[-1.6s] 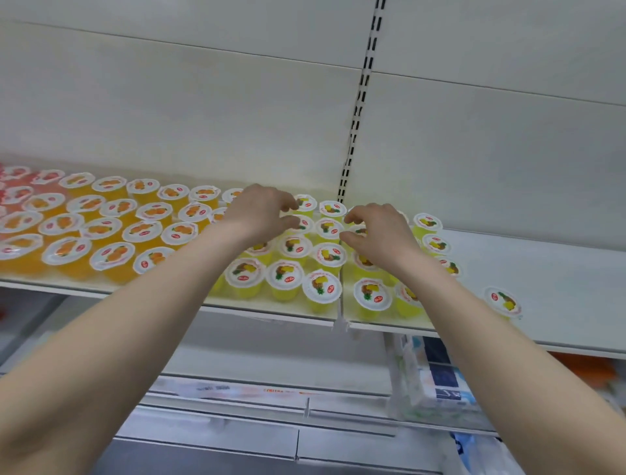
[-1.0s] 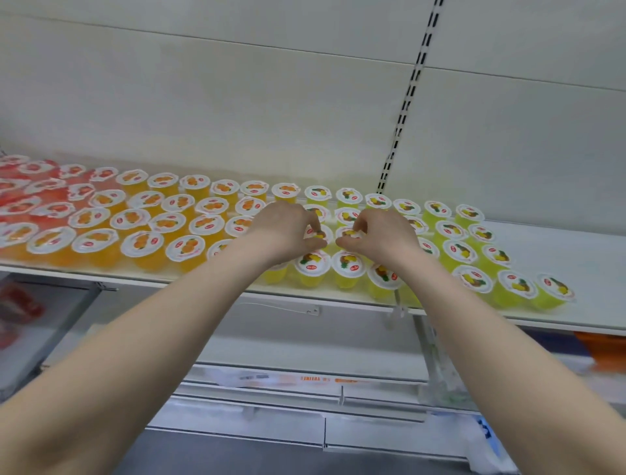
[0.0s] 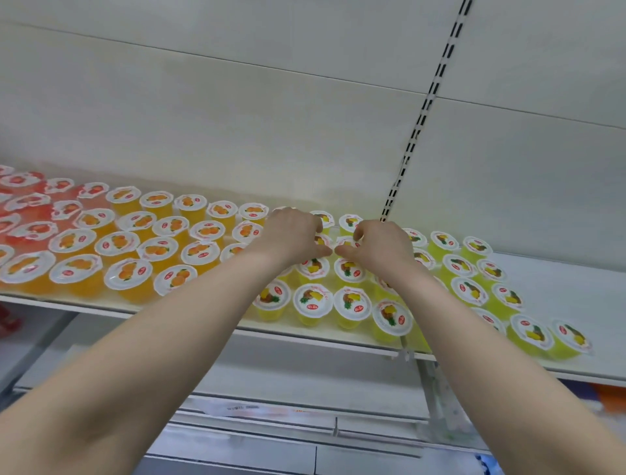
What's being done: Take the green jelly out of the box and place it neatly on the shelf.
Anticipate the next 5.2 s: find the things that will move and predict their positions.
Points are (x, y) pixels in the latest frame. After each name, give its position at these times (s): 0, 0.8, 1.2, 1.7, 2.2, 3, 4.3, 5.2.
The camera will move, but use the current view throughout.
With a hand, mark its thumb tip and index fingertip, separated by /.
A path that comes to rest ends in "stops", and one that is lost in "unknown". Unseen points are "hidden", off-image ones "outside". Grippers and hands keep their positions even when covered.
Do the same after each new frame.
green jelly cup: (313, 304) (313, 304) (313, 304) (313, 304) (313, 304) (313, 304) hidden (273, 293)
green jelly cup: (352, 307) (352, 307) (352, 307) (352, 307) (352, 307) (352, 307) (352, 303) (312, 298)
green jelly cup: (391, 320) (391, 320) (391, 320) (391, 320) (391, 320) (391, 320) (397, 307) hidden
left hand: (332, 245)/(317, 228) (333, 223)/(324, 209) (328, 220)/(319, 207) (324, 244)/(315, 227) (325, 245)/(325, 229) (325, 282)/(322, 264) (338, 330)/(344, 290) (275, 318)/(270, 275)
right hand: (339, 245)/(358, 242) (343, 223)/(356, 215) (342, 219)/(353, 214) (338, 244)/(355, 238) (339, 242)/(353, 236) (346, 281)/(353, 277) (382, 332)/(394, 302) (297, 322)/(306, 289)

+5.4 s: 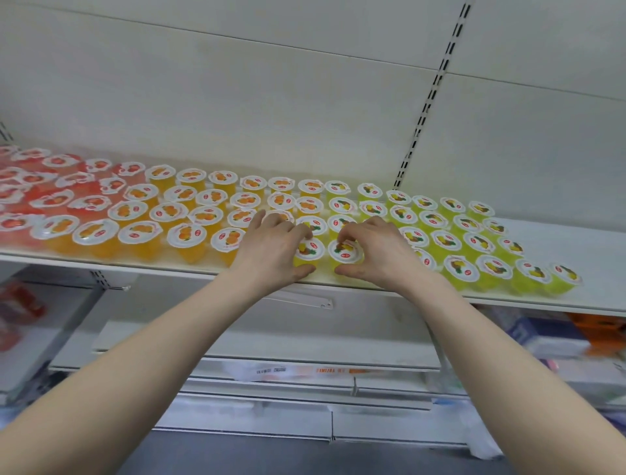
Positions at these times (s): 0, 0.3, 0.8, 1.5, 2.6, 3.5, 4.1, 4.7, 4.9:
left hand: (314, 266)/(306, 234) (311, 246)/(292, 224) (289, 223)/(279, 208) (260, 195)/(253, 189) (251, 197)/(250, 190) (258, 226)/(256, 209) (251, 213)/(249, 200) (235, 257)/(242, 226) (237, 259)/(240, 225)
right hand: (337, 269)/(341, 244) (330, 229)/(337, 219) (299, 228)/(307, 218) (295, 223)/(309, 217) (268, 194)/(279, 192) (263, 223)/(280, 213) (262, 218)/(276, 208) (262, 265)/(268, 243) (258, 264)/(265, 239)

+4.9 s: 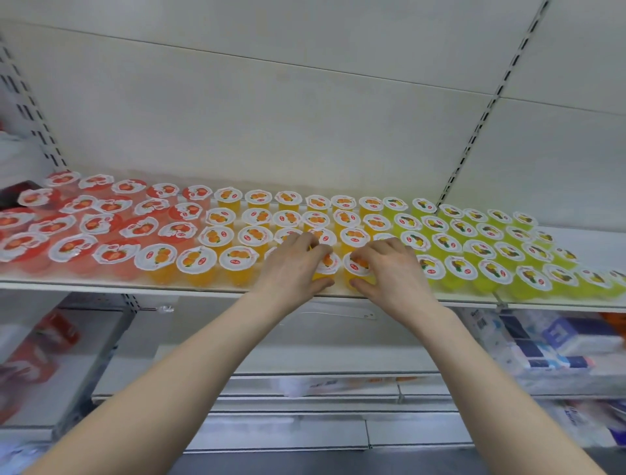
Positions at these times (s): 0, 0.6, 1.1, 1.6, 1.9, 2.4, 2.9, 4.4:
orange jelly cup: (327, 264) (286, 262) (286, 265) (286, 265) (286, 265) (286, 265) (286, 265) hidden
orange jelly cup: (358, 265) (323, 264) (320, 267) hidden hidden hidden hidden hidden
left hand: (333, 279)/(329, 245) (293, 275)/(278, 253) (279, 286)/(263, 247) (241, 285)/(232, 251) (251, 280)/(238, 254) (219, 251)/(207, 235) (223, 205)/(222, 190) (226, 235)/(224, 224)
right hand: (351, 283)/(354, 258) (323, 283)/(329, 263) (304, 237)/(312, 228) (276, 236)/(287, 229) (275, 237)/(287, 232) (272, 213)/(271, 207) (244, 210)/(259, 201) (234, 235)/(251, 221)

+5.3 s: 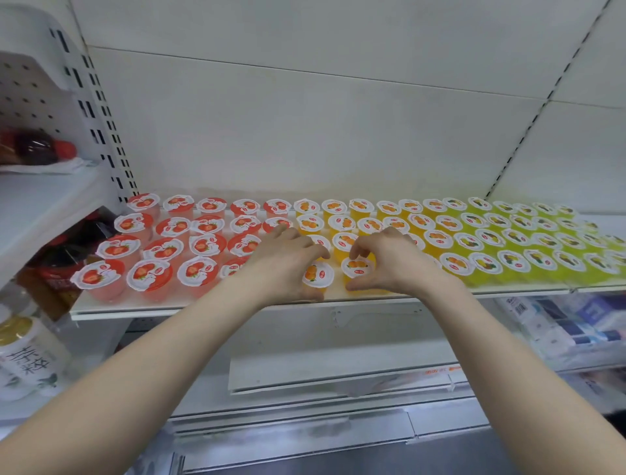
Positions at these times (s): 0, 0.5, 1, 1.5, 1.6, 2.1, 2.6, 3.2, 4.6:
left hand: (327, 294)/(327, 254) (324, 283)/(314, 241) (271, 292)/(262, 260) (262, 271)/(251, 255) (258, 251)/(248, 242) (242, 203)/(242, 193) (249, 206)/(249, 198) (248, 214)/(249, 203) (255, 243)/(251, 230)
right hand: (346, 284)/(351, 259) (337, 273)/(347, 250) (273, 295)/(276, 266) (275, 284)/(282, 261) (274, 263)/(285, 250) (276, 203)/(282, 190) (266, 204)/(275, 196) (275, 215)/(280, 208) (266, 246)/(275, 237)

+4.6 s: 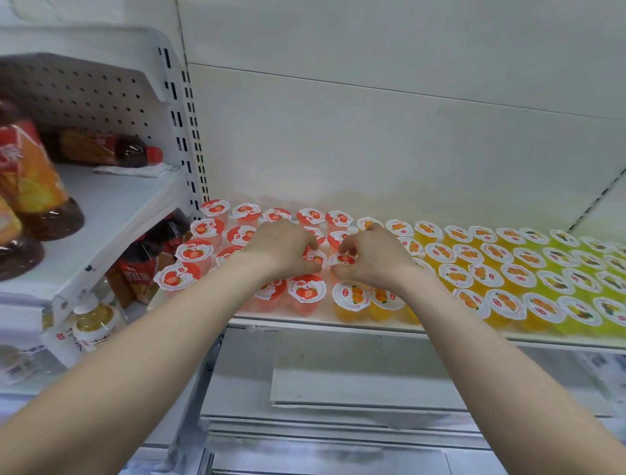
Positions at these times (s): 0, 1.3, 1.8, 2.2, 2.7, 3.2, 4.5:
left hand: (323, 261)/(318, 246) (270, 305)/(263, 262) (273, 302)/(264, 268) (271, 288)/(258, 265) (247, 210)/(243, 198) (254, 215)/(249, 206) (248, 232)/(247, 216)
right hand: (334, 265)/(341, 256) (313, 288)/(317, 263) (299, 304)/(300, 279) (292, 308)/(296, 282) (289, 221)/(290, 209) (269, 216)/(275, 209) (265, 232)/(273, 219)

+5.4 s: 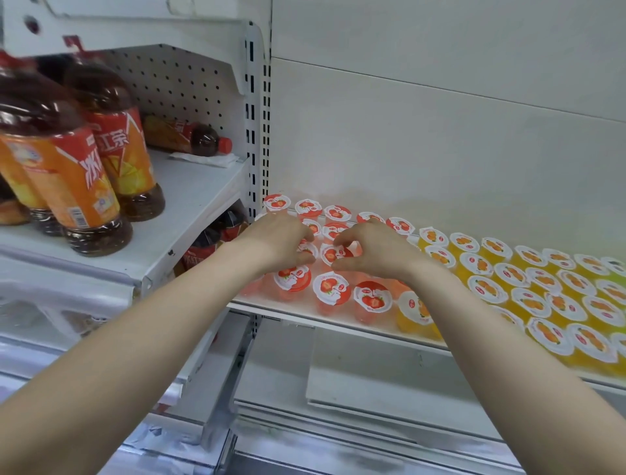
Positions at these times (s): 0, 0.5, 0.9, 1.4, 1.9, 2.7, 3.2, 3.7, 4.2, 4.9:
left hand: (315, 255)/(313, 236) (313, 295)/(298, 260) (308, 297)/(298, 267) (303, 298)/(288, 270) (303, 298)/(289, 268) (266, 246)/(258, 230) (281, 222)/(265, 217) (284, 224)/(273, 212) (281, 216)/(270, 206) (279, 244)/(265, 224)
right hand: (330, 261)/(333, 244) (318, 301)/(329, 276) (320, 296)/(328, 274) (298, 261)/(294, 249) (301, 267)/(294, 252) (309, 233)/(292, 216) (286, 206)/(278, 193) (277, 209)/(276, 200) (290, 203)/(284, 192) (309, 246)/(304, 238)

